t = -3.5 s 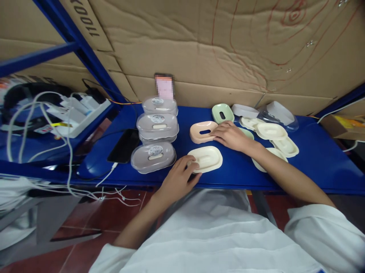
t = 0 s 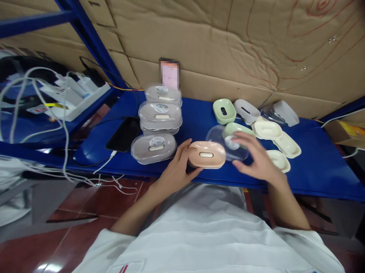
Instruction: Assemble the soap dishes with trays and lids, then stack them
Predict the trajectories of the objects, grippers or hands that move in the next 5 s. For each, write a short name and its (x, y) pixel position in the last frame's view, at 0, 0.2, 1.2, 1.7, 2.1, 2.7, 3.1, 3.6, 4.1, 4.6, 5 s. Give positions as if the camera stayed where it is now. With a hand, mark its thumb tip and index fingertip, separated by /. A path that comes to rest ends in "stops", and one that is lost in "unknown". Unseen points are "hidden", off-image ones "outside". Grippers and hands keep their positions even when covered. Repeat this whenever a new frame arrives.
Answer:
peach soap dish: (206, 154) (207, 155) (207, 158) (180, 141) (154, 138) (150, 137) (153, 138) stops
green soap dish: (237, 131) (237, 131) (237, 131) (237, 131) (237, 131) (237, 131) (246, 136) (215, 144) (213, 149) (212, 155) (212, 155)
green soap dish: (224, 111) (224, 111) (224, 111) (224, 111) (224, 111) (224, 111) (224, 111) (224, 111) (227, 116) (224, 125) (201, 129)
clear lid with sticker: (228, 143) (210, 148) (209, 154) (181, 136) (155, 133) (150, 133) (154, 134) stops
left hand: (199, 167)/(198, 154) (201, 169)/(192, 145) (202, 171)/(197, 151) (204, 181)/(197, 182) (202, 178)/(197, 179) (201, 176)/(197, 177) (203, 177)/(198, 178) (202, 174)/(210, 162) (203, 174)/(210, 161) (201, 170)/(202, 164) (201, 171)/(203, 165)
right hand: (243, 155)/(241, 134) (220, 168)/(213, 149) (213, 174)/(205, 157) (191, 159)/(180, 138) (162, 155)/(149, 135) (164, 150)/(150, 135) (203, 139)/(196, 123) (219, 137)/(214, 121) (228, 131)/(223, 127) (242, 132)/(231, 121) (236, 129)/(235, 117)

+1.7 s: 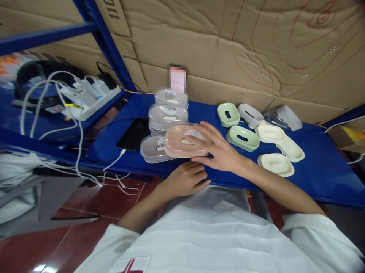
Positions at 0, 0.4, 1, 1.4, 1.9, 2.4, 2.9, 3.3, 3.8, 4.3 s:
peach soap dish: (187, 141) (163, 138) (159, 137) (162, 138) stops
green soap dish: (243, 138) (243, 138) (243, 138) (251, 137) (220, 145) (218, 150) (219, 156) stops
green soap dish: (228, 114) (228, 114) (228, 114) (228, 114) (228, 114) (232, 119) (229, 128) (207, 131) stops
clear lid with sticker: (189, 136) (164, 133) (160, 133) (163, 134) stops
clear lid with sticker: hidden hidden hidden hidden hidden hidden (235, 114) (235, 114) (233, 128) (232, 129)
left hand: (210, 181)/(202, 182) (208, 178)/(202, 179) (206, 176)/(202, 178) (208, 177)/(203, 178) (207, 175)/(215, 163) (208, 174)/(215, 162) (206, 171)/(207, 165) (206, 172)/(208, 166) (206, 169)/(208, 163) (206, 169)/(210, 159)
right hand: (197, 159)/(188, 138) (169, 154)/(159, 134) (172, 149)/(160, 135) (209, 140)/(203, 125) (224, 139)/(220, 124) (233, 134)/(228, 129) (246, 135)/(236, 124) (241, 132)/(239, 121) (240, 133)/(237, 128) (250, 126)/(248, 121)

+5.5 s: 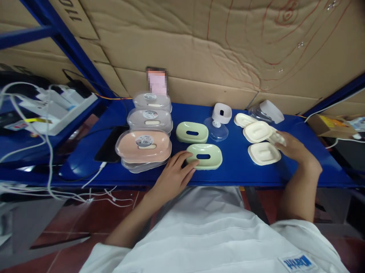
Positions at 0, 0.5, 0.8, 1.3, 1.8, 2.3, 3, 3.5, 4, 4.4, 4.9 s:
green soap dish: (204, 156) (205, 159) (204, 156) (204, 156) (202, 160) (203, 161) (202, 160) (200, 160) (200, 162) (202, 161) (195, 151)
green soap dish: (192, 133) (192, 133) (192, 133) (192, 133) (192, 133) (192, 133) (192, 133) (192, 133) (192, 133) (188, 132) (224, 140)
cream drain tray: hidden (279, 141) (291, 140) (207, 173) (202, 161) (202, 161) hidden hidden hidden hidden hidden
clear lid with sticker: (216, 128) (216, 128) (216, 128) (216, 128) (216, 128) (217, 130) (204, 154) (201, 155) (200, 157) (202, 157) (195, 146)
left hand: (191, 170)/(200, 163) (194, 173)/(199, 167) (195, 174)/(197, 166) (194, 172)/(197, 165) (198, 176)/(198, 171) (196, 176)/(198, 171) (193, 172)/(195, 153) (193, 172)/(198, 158) (194, 172)/(198, 161) (194, 173)/(198, 161) (192, 168)/(196, 153)

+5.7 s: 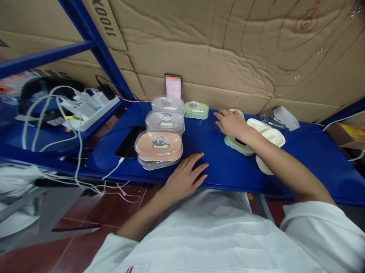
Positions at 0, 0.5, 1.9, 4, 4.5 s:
green soap dish: (238, 145) (211, 146) (211, 159) (211, 158) (215, 155)
lavender soap dish: (237, 114) hidden (217, 134) stops
cream drain tray: (273, 137) (273, 137) hidden (265, 137) (229, 148)
cream drain tray: (257, 125) (257, 125) (253, 125) (243, 132) (243, 132)

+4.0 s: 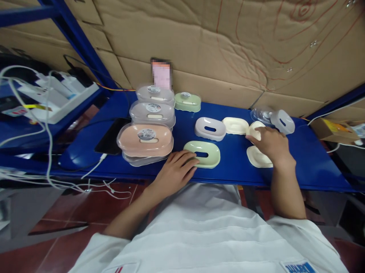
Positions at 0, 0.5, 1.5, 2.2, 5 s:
lavender soap dish: (210, 129) (210, 129) (210, 129) (219, 134) (219, 135)
cream drain tray: (257, 131) (222, 142) (205, 154) (202, 157) (202, 157)
left hand: (194, 168)/(199, 163) (192, 168)/(196, 162) (196, 166)/(204, 160) (194, 167)/(199, 159) (198, 171)/(199, 154)
right hand: (246, 133)/(250, 128) (231, 165)/(225, 161) (217, 170)/(213, 158) (227, 149)/(224, 140) unknown

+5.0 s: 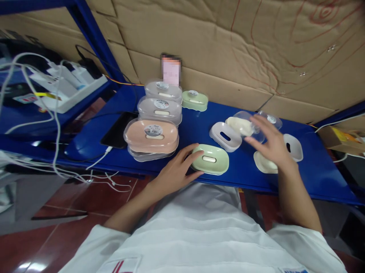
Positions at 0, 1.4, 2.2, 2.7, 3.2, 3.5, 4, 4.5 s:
green soap dish: (210, 159) (199, 128) (198, 118) stops
lavender soap dish: (225, 136) (225, 136) (207, 157) (207, 151) (204, 148) (203, 150) (202, 153) (205, 153)
cream drain tray: (240, 126) (240, 126) (242, 119) (222, 140) (210, 164) stops
clear lid with sticker: hidden (201, 123) (199, 114) stops
left hand: (201, 171)/(204, 155) (200, 168)/(204, 151) (202, 173)/(208, 161) (200, 171)/(209, 160) (199, 167)/(207, 155) (199, 166)/(207, 158) (199, 168)/(206, 159) (197, 168)/(204, 164)

